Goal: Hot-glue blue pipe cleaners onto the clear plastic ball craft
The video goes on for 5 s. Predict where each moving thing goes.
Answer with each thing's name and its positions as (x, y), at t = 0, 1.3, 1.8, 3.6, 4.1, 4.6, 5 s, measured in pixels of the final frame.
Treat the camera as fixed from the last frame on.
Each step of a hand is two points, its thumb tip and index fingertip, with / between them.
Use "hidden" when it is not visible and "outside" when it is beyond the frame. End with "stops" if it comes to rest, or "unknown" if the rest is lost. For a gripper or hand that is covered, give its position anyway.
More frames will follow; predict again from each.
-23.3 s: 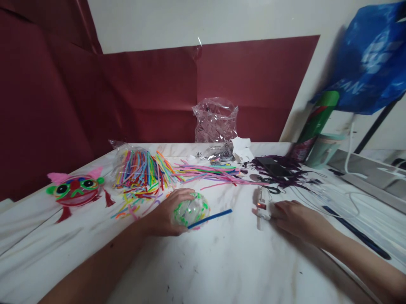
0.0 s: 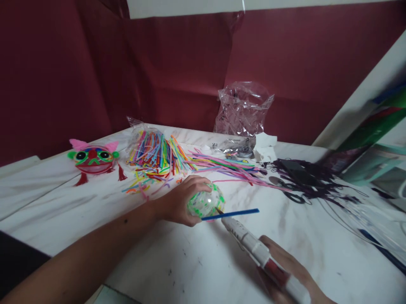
clear plastic ball with green trim: (206, 202) (206, 202) (206, 202) (206, 201) (200, 191) (201, 192) (204, 200)
blue pipe cleaner: (230, 215) (231, 214) (231, 214) (231, 211) (210, 182) (213, 186) (226, 207)
white hot glue gun: (259, 252) (254, 255) (254, 254) (248, 259) (279, 224) (303, 225) (310, 235)
left hand: (199, 216)/(213, 193) (200, 217)/(213, 192) (199, 217)/(213, 192) (199, 217)/(213, 191) (197, 205)/(198, 176) (198, 210)/(201, 178) (200, 218)/(211, 189)
right hand: (256, 261)/(252, 262) (253, 269)/(246, 264) (253, 262)/(247, 263) (254, 267)/(244, 267) (284, 240)/(271, 223) (316, 236)/(313, 221) (222, 214)/(222, 203)

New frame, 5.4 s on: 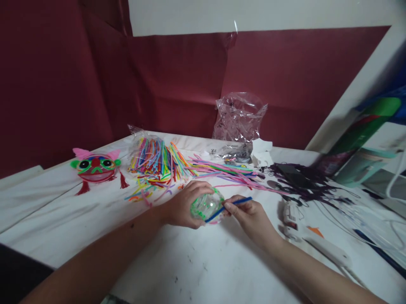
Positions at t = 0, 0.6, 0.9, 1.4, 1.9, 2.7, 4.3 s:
left hand: (204, 223)/(216, 195) (208, 228)/(218, 196) (211, 226)/(215, 196) (207, 233)/(215, 200) (209, 223)/(213, 199) (209, 227)/(213, 203) (210, 214)/(212, 193)
right hand: (225, 203)/(225, 208) (228, 202)/(228, 207) (222, 206)/(222, 211) (225, 208)/(227, 212) (224, 208)/(225, 213) (220, 214)/(221, 216) (222, 201)/(225, 210)

